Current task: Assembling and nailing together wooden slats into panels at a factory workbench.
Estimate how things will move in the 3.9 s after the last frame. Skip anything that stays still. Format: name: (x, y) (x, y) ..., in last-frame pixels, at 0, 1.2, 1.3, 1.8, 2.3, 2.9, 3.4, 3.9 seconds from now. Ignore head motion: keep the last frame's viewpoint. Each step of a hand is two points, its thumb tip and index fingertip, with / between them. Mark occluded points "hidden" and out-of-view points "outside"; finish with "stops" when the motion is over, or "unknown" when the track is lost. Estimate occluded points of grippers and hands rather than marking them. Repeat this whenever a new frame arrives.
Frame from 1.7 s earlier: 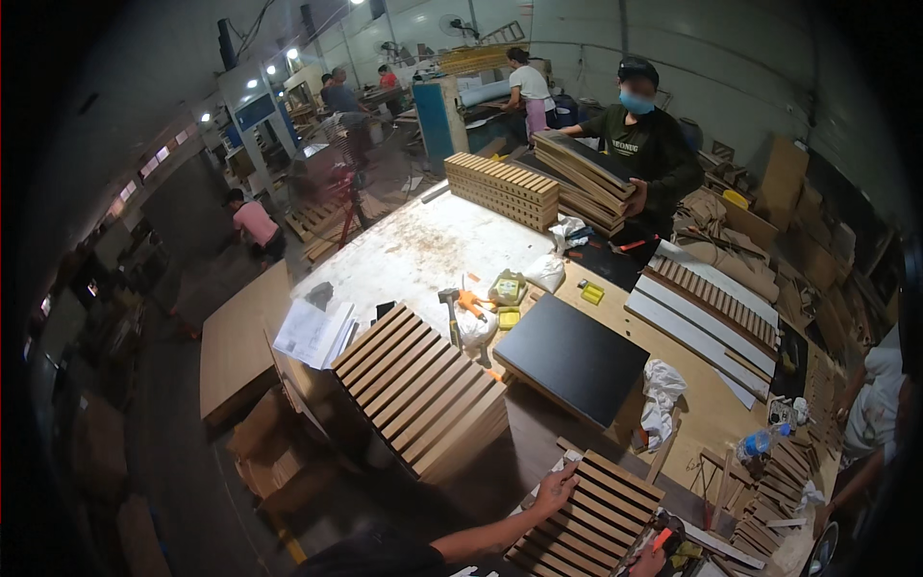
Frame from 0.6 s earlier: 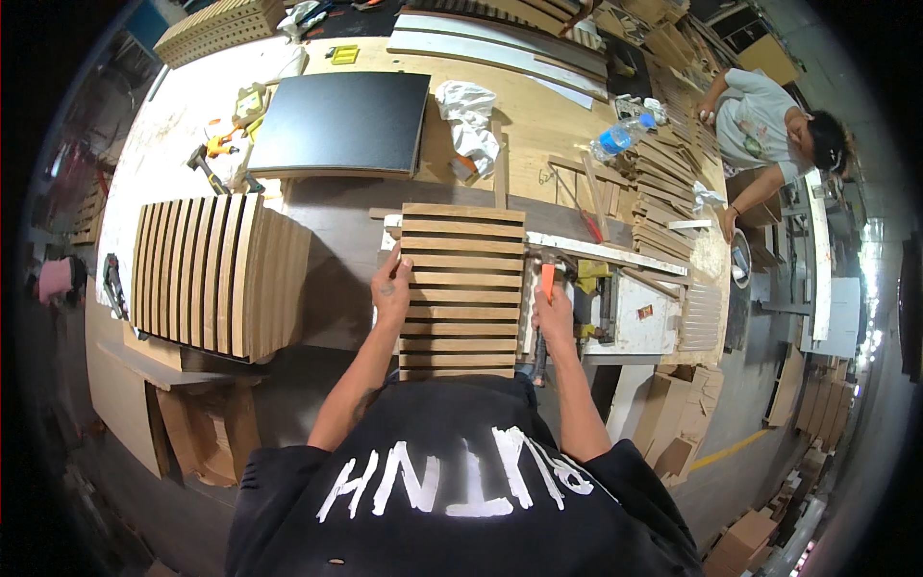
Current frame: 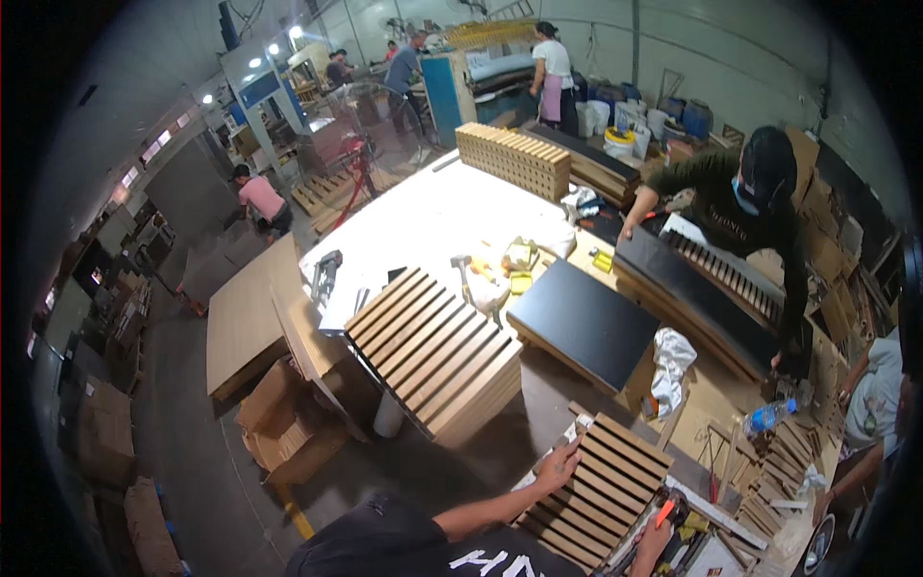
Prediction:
claw hammer with orange and black handle: (662, 516) (604, 456) (611, 464) (656, 533) (648, 524) (657, 525) (639, 543) (642, 540)
left hand: (578, 456)/(579, 438) (571, 444)/(568, 431) (580, 451)/(574, 438) (568, 463)/(566, 447) (546, 451)/(551, 452) (555, 457)/(559, 449) (556, 470)/(558, 458) (557, 474)/(559, 460)
right hand: (655, 516)/(651, 524) (603, 470)/(610, 461) (607, 473)/(615, 469) (642, 526)/(640, 529) (638, 530)/(632, 525) (645, 527)/(641, 528) (638, 542)/(630, 552) (634, 537)/(631, 544)

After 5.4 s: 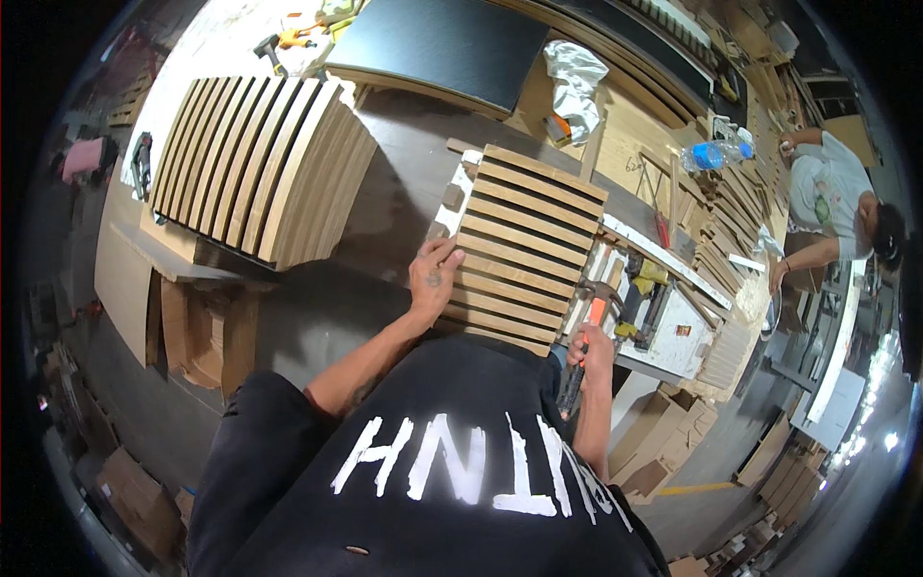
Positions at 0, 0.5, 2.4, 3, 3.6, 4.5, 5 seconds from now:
slatted wooden panel with black backing: (522, 250) (521, 250) (515, 252) (515, 251) (516, 248) (544, 255) (571, 263)
claw hammer with orange and black handle: (593, 320) (595, 327) (593, 360) (579, 358) (589, 363) (592, 336) (600, 317)
left hand: (462, 253)/(458, 237) (459, 267)/(457, 249) (440, 307)/(439, 286) (434, 315)/(438, 288) (440, 306)/(439, 296) (478, 331)/(467, 307) (479, 317)/(475, 295)
right hand: (591, 325)/(584, 332) (593, 332)/(584, 338) (588, 360)/(584, 364) (577, 360)/(574, 364) (590, 360)/(581, 366) (594, 332)/(579, 334) (589, 316)/(593, 319)

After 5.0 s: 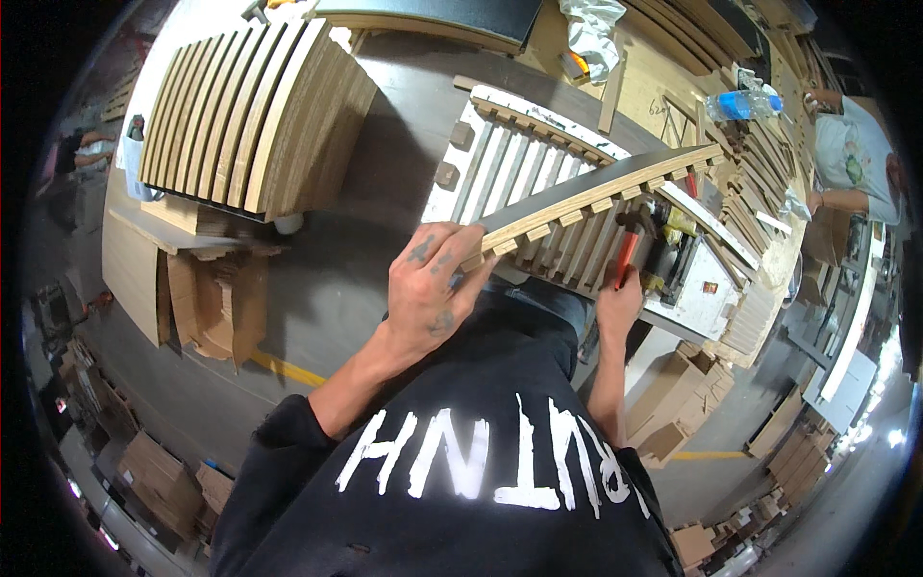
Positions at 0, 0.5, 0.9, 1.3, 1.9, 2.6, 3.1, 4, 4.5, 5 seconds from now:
slatted wooden panel with black backing: (594, 198) (581, 198) (589, 203) (580, 181) (573, 176) (584, 170) (585, 193) (546, 209) (543, 197) (553, 190)
claw hammer with orange and black handle: (622, 265) (608, 240) stops
red-handled screwdriver: (691, 182) (691, 182) (691, 182) (691, 182) (692, 169) (877, 264) (683, 176) (517, 385) (542, 248) (719, 230)
left hand: (488, 261)/(482, 234) (474, 253)/(479, 212) (473, 263)/(486, 215) (446, 222)/(445, 190) (449, 228)/(464, 181) (488, 222)/(481, 185) (499, 236)/(490, 200) (505, 232)/(519, 195) (495, 224)/(512, 185) (499, 228)/(515, 191)
right hand: (610, 264)/(614, 268) (470, 240)/(510, 182) (485, 257)/(516, 213) (587, 220)/(628, 199) (684, 185)/(688, 184) (864, 289)/(870, 253) (756, 170)/(763, 139) (559, 281)/(566, 233) (616, 171)/(559, 166) (773, 199)/(658, 187)

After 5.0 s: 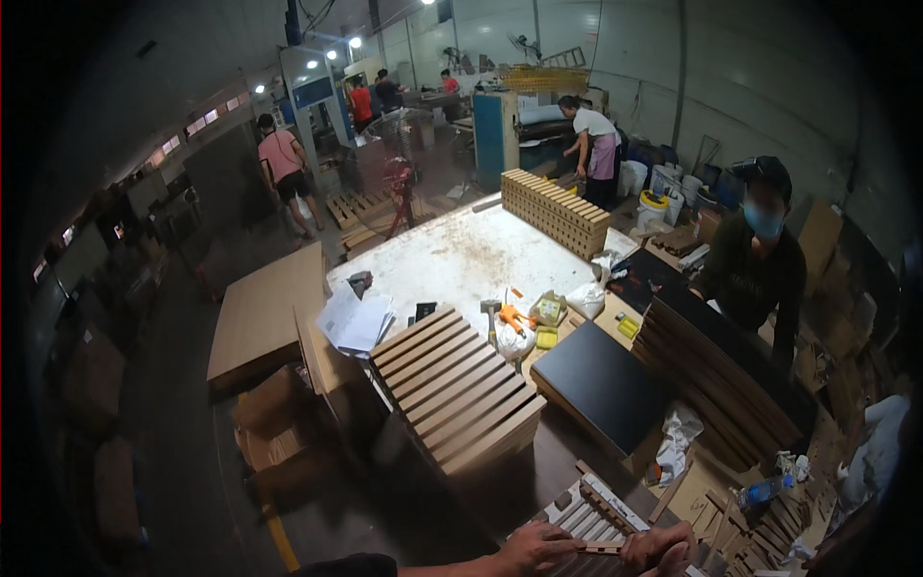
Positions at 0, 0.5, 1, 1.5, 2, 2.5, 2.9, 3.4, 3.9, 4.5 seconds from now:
slatted wooden panel with black backing: (606, 550) (601, 558) (606, 543) (603, 539) (576, 565) (566, 574) (587, 573) (648, 549) (614, 563) (634, 547)
red-handled screwdriver: (642, 550) (655, 544) (666, 539) (678, 521) (614, 555) (609, 549) (605, 544) (600, 539) (621, 521) hidden
left hand: (567, 560)/(587, 545) (558, 561)/(583, 548) (568, 553)/(575, 513) (574, 546)/(580, 514) (562, 567)/(584, 551) (558, 558)/(578, 548) (562, 562)/(583, 555) (571, 554)/(580, 545) (573, 569)/(579, 554) (545, 546)/(570, 521)
right hand: (677, 549)/(647, 549) (635, 558)/(621, 558) (693, 510)/(659, 526) (653, 499)/(643, 512) (596, 544)/(601, 542) (531, 532)/(576, 469) (551, 547)/(599, 484) (565, 521)/(602, 474) (646, 476)/(645, 464) (557, 555)/(575, 550)

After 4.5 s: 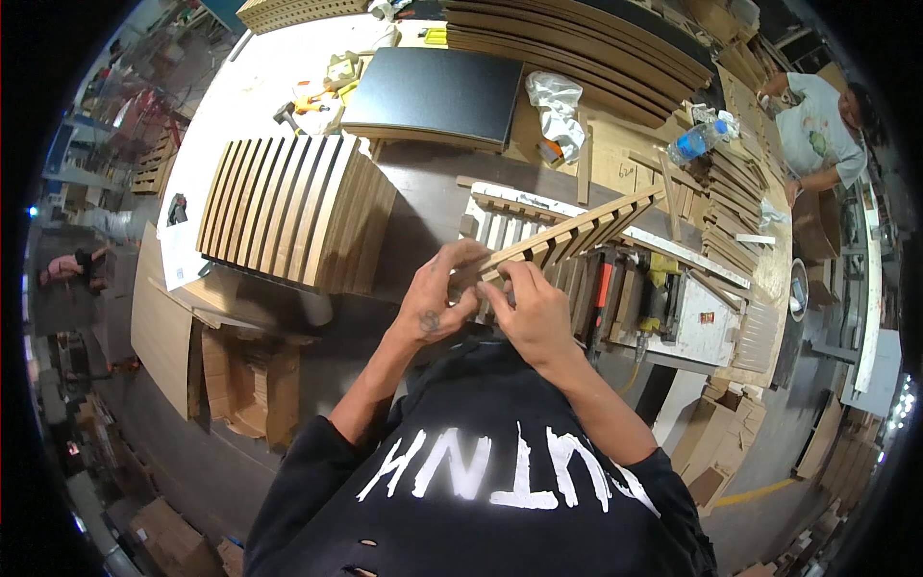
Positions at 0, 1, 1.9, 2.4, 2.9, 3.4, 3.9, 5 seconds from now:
slatted wooden panel with black backing: (571, 237) (565, 242) (570, 242) (579, 255) (579, 259) (580, 249) (587, 253) (581, 236)
left hand: (468, 289)/(472, 245) (491, 291)/(485, 260) (492, 290)/(489, 257) (505, 318)/(504, 283) (507, 326)/(508, 290) (505, 324)/(505, 285) (503, 327)/(506, 292) (495, 307)/(492, 266)
right hand: (486, 292)/(503, 275) (498, 273)/(516, 249) (502, 278)/(512, 263) (510, 305)/(516, 303) (513, 315)/(517, 312) (511, 310)/(533, 268) (524, 312)/(524, 298) (513, 284)/(512, 267)

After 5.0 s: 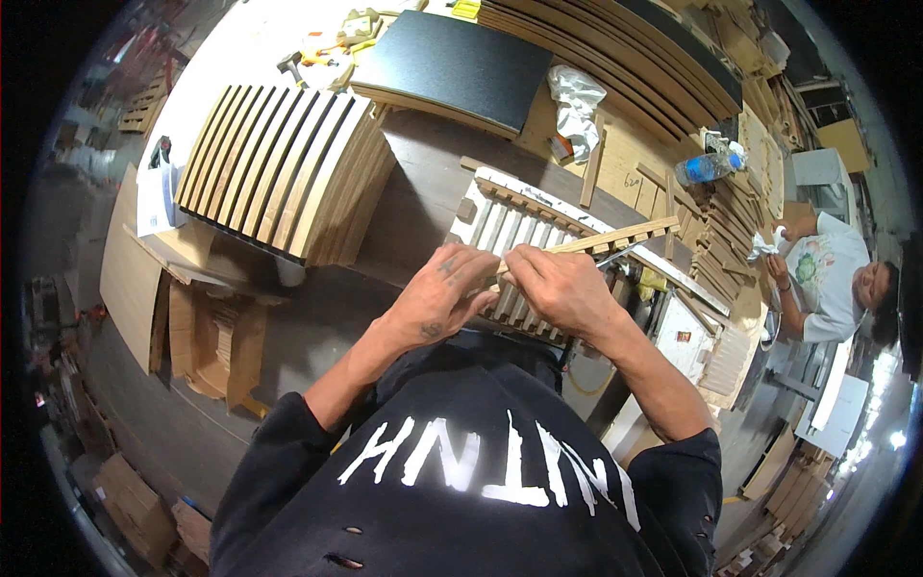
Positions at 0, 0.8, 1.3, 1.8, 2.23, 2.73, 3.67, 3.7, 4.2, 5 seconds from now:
red-handled screwdriver: (611, 260) (614, 280) (612, 276) (609, 272) (607, 268) (608, 274) (610, 285) (611, 285) hidden hidden
left hand: (491, 300)/(496, 258) (497, 301)/(501, 266) (496, 301)/(503, 265) (494, 299)/(499, 262) (492, 296)/(498, 259) (489, 298)/(498, 267) (475, 296)/(493, 257) (475, 293)/(492, 255) (480, 277)/(491, 240) (479, 287)/(489, 241)
right hand: (514, 280)/(516, 262) (504, 287)/(522, 276) (501, 284)/(518, 268) (507, 285)/(514, 269) (525, 288)/(514, 259) (503, 276)/(515, 269) (527, 302)/(506, 272) (529, 298)/(504, 271) (519, 264)/(522, 239) (534, 259)/(544, 255)

